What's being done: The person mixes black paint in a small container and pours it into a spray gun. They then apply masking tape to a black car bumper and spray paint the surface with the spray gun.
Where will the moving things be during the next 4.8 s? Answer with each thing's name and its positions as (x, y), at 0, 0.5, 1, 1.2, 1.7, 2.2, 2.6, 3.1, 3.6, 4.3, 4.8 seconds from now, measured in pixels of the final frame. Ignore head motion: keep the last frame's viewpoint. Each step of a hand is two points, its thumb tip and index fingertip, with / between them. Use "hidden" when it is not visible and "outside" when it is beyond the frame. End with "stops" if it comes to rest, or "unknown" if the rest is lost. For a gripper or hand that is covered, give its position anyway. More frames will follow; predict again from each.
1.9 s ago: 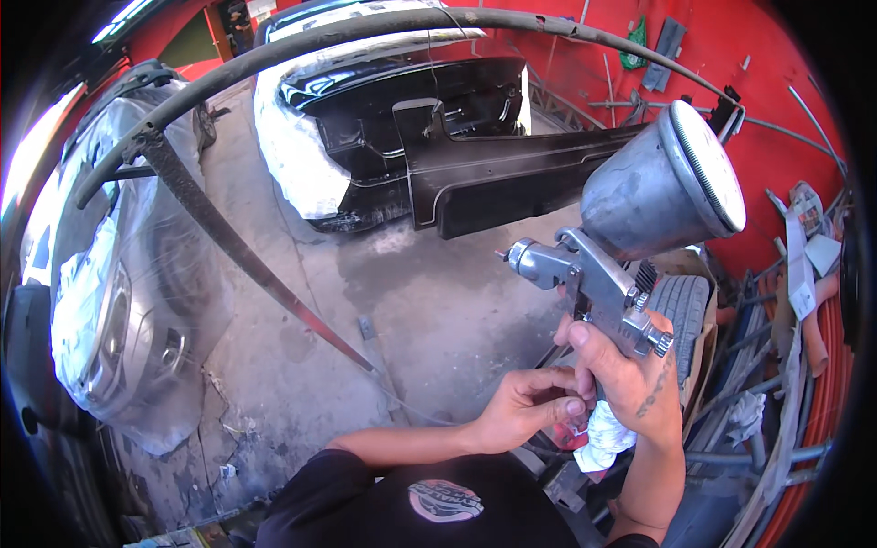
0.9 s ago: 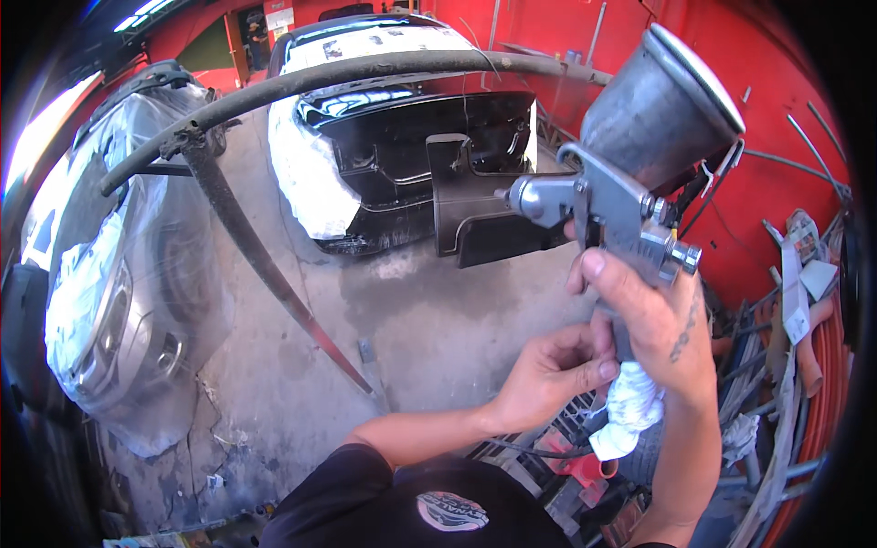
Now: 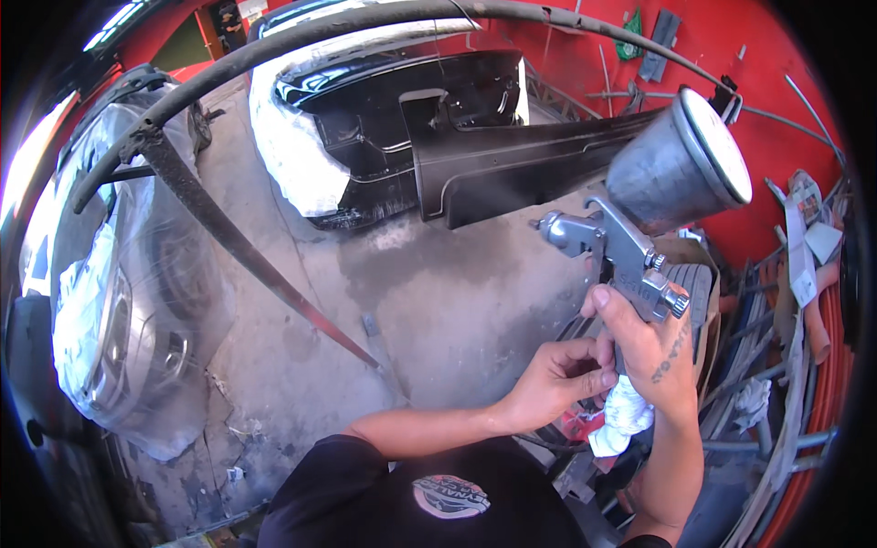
silver spray gun with paint cup: (628, 240) (573, 312) (557, 329) (587, 323) (574, 324) (629, 312) (574, 346) (656, 288) (581, 336) (650, 293) (679, 251)
dark air hose: (541, 443) (519, 436) (509, 433) (507, 431) (510, 434) (506, 439) (505, 436) (500, 439) (495, 437) (530, 439) (522, 423)
left hand: (609, 377)/(612, 378) (568, 406)/(570, 398) (524, 408)/(528, 406) (518, 410)/(522, 407) (514, 415)/(517, 411) (491, 430)/(494, 426) (494, 431)/(494, 423) (466, 431)/(465, 424) (477, 432)/(478, 422) (526, 441)/(542, 415) (488, 435)/(492, 427)
right hand: (601, 290)/(603, 310) (557, 371)/(560, 347) (547, 372)/(543, 356) (562, 357)/(561, 356) (558, 356)/(553, 354) (605, 328)/(599, 333) (571, 375)/(565, 374) (633, 304)/(624, 315) (573, 370)/(574, 367) (627, 319)/(616, 330) (662, 269)/(654, 268)

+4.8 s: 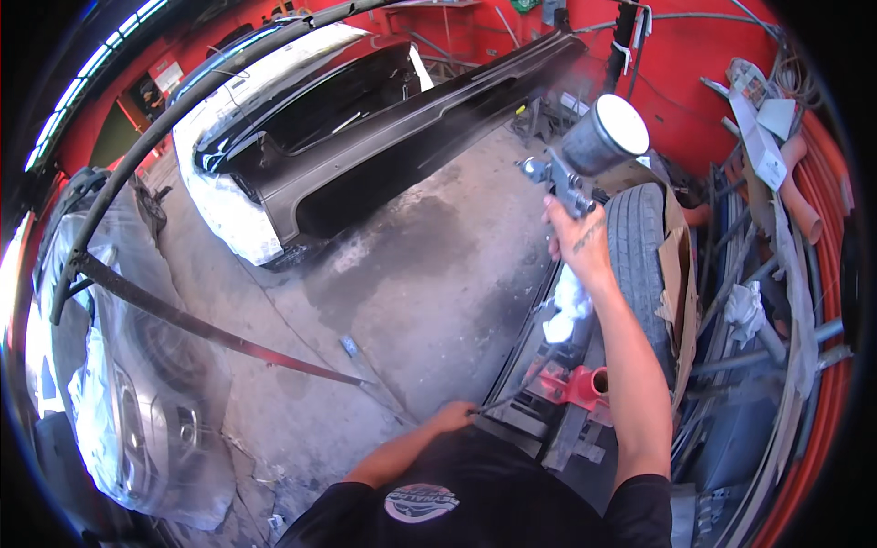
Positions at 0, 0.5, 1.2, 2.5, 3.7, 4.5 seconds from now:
silver spray gun with paint cup: (567, 175) (562, 220) (614, 141) (601, 157) (638, 66) (603, 23)
dark air hose: (504, 399) (459, 397) (482, 344) (492, 350) (525, 257) (536, 252)
left hand: (473, 420)/(476, 411) (397, 394)/(394, 388) (415, 342)/(418, 333) (422, 329)/(428, 322) (453, 278)/(456, 264) (469, 274)/(470, 257)
right hand: (549, 203)/(547, 205) (548, 249)/(545, 256) (599, 157)/(598, 169) (594, 168)/(592, 181) (625, 74)/(623, 86) (597, 37)/(602, 53)

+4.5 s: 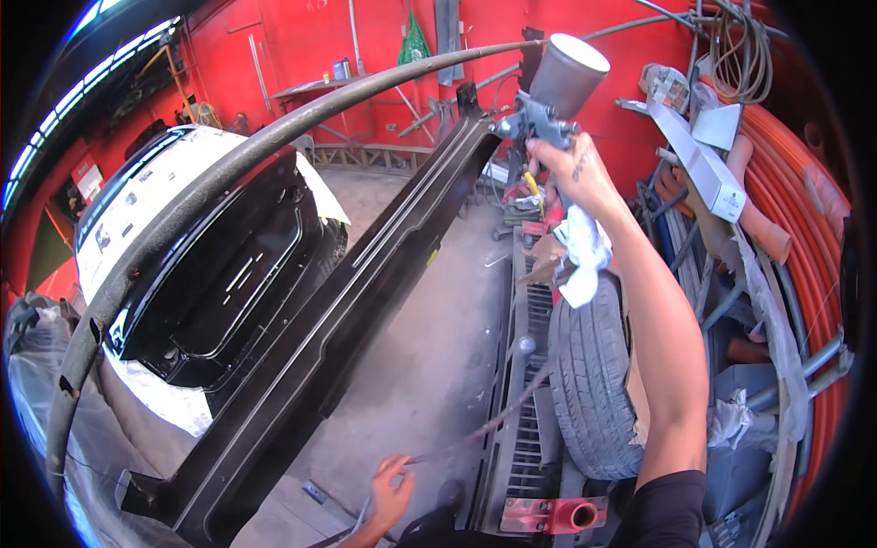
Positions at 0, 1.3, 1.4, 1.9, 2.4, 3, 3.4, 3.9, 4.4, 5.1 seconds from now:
silver spray gun with paint cup: (540, 116) (576, 204) (558, 248) (561, 242) (553, 295) (602, 264) (589, 311) (550, 341) (542, 393) (551, 446)
dark air hose: (482, 430) (483, 476) (477, 492) (457, 480) (456, 504) (495, 489) (501, 503) (518, 504) (482, 526) outside
left hand: (412, 475)/(408, 458) (406, 493)/(408, 482) (397, 499)/(401, 489) (401, 507)/(402, 496) (399, 509)/(401, 500) (426, 513)/(424, 504) (437, 524)/(436, 516) (452, 526)/(450, 518) (423, 538)/(421, 529) (378, 362)/(357, 338)
right hand: (534, 145)/(540, 167) (563, 230)/(563, 235) (550, 279)/(548, 279) (550, 263)/(550, 265) (548, 319)/(546, 317) (583, 294)/(581, 304) (569, 346)/(566, 346) (546, 386)/(546, 382) (531, 431)/(529, 429) (524, 485)/(523, 463)

